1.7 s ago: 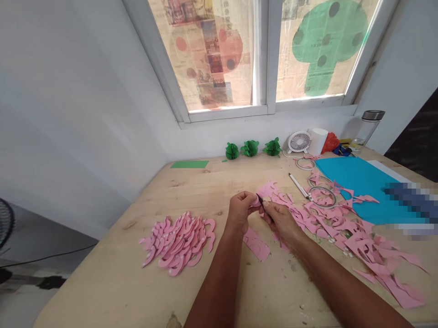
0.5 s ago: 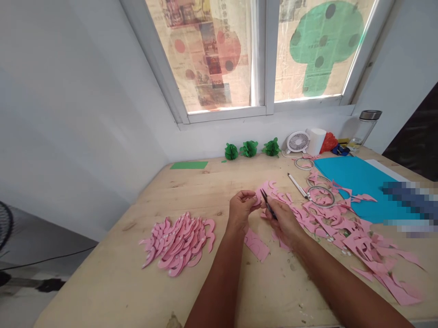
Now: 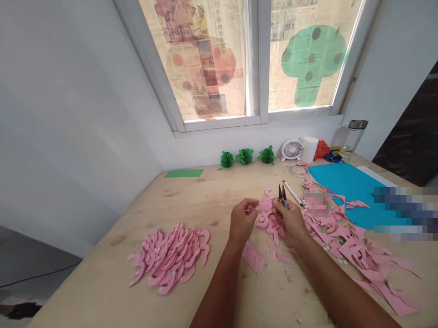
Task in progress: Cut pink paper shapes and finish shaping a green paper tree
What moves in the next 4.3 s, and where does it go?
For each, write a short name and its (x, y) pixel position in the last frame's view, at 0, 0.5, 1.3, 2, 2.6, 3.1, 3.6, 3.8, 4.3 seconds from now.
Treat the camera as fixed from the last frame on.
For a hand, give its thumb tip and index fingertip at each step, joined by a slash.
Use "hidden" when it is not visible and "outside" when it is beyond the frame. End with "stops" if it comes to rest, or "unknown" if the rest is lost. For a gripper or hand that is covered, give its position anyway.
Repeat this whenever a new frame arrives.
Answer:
left hand: (257, 212)/(259, 204) (258, 203)/(259, 212) (263, 211)/(263, 206) (263, 211)/(265, 212) (265, 209)/(268, 212) (257, 205)/(258, 213) (264, 210)/(266, 205) (260, 208)/(263, 208) (259, 204)/(257, 207)
right hand: (272, 200)/(275, 206) (267, 207)/(266, 204) (274, 198)/(272, 205) (268, 202)/(270, 207) (272, 201)/(273, 199) (275, 199)/(276, 196) (270, 205)/(269, 201) (268, 204)/(270, 198) (271, 200)/(270, 203)

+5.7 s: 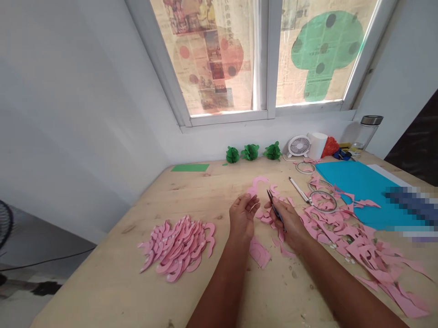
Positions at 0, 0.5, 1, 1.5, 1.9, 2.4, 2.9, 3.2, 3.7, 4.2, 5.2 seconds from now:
small black snip scissors: (274, 207) (271, 213) (271, 212) (270, 210) (270, 210) (270, 210) (270, 210) (270, 209) (269, 209) (268, 208) (279, 198)
curved pink paper cutout: (257, 186) (262, 188) (265, 191) (266, 191) (267, 191) (266, 190) (266, 190) (266, 190) (264, 193) (264, 195) (268, 191)
left hand: (252, 196)/(249, 198) (256, 196)/(253, 198) (259, 197)/(256, 200) (259, 197)/(257, 200) (259, 197)/(257, 200) (259, 197)/(257, 201) (259, 197)/(257, 200) (260, 197)/(257, 200) (260, 197)/(256, 200) (259, 198)/(255, 201) (265, 200)/(263, 203)
right hand: (273, 198)/(267, 208) (269, 203)/(263, 213) (269, 202)/(267, 217) (269, 202)/(265, 215) (269, 202)/(265, 215) (269, 201)/(266, 216) (269, 201)/(266, 216) (269, 201)/(266, 216) (268, 203)/(265, 217) (267, 204)/(266, 218) (271, 201)/(271, 203)

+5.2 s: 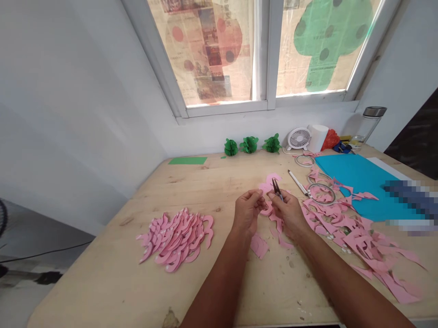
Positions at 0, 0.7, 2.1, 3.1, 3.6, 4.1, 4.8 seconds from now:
small black snip scissors: (278, 190) (277, 189) (268, 202) stops
curved pink paper cutout: (268, 184) (264, 182) stops
right hand: (270, 193)/(270, 196) (274, 190)/(272, 197) (266, 196)/(263, 209) (266, 197)/(264, 210) stops

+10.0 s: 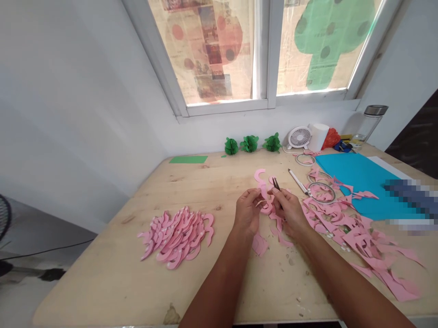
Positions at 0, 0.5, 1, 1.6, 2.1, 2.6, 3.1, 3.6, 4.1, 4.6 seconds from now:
small black snip scissors: (277, 188) (278, 190) (276, 191) (279, 190) (281, 189) (282, 189) (288, 186) (278, 191) stops
curved pink paper cutout: (263, 186) (265, 191) (265, 191) (252, 187) (267, 191) (268, 191) (273, 192) (265, 193) (264, 195) (255, 205)
left hand: (262, 191)/(259, 194) (266, 192)/(262, 197) (267, 192)/(263, 198) (254, 187)/(252, 193) (274, 195)/(269, 202) (277, 202)/(273, 205) (274, 201)/(272, 204) (268, 191)/(265, 200) (265, 198)/(264, 204) (251, 198)/(251, 194)

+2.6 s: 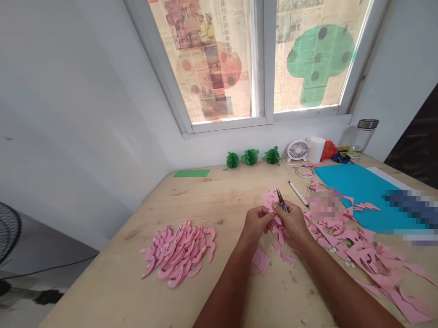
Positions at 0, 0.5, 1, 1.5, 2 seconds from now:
curved pink paper cutout: (269, 203) (274, 204) (266, 205) (265, 207) (257, 218)
left hand: (277, 214)/(274, 218) (274, 213)/(273, 216) (268, 204)/(266, 213) (266, 211)/(265, 217) (252, 211)/(252, 207)

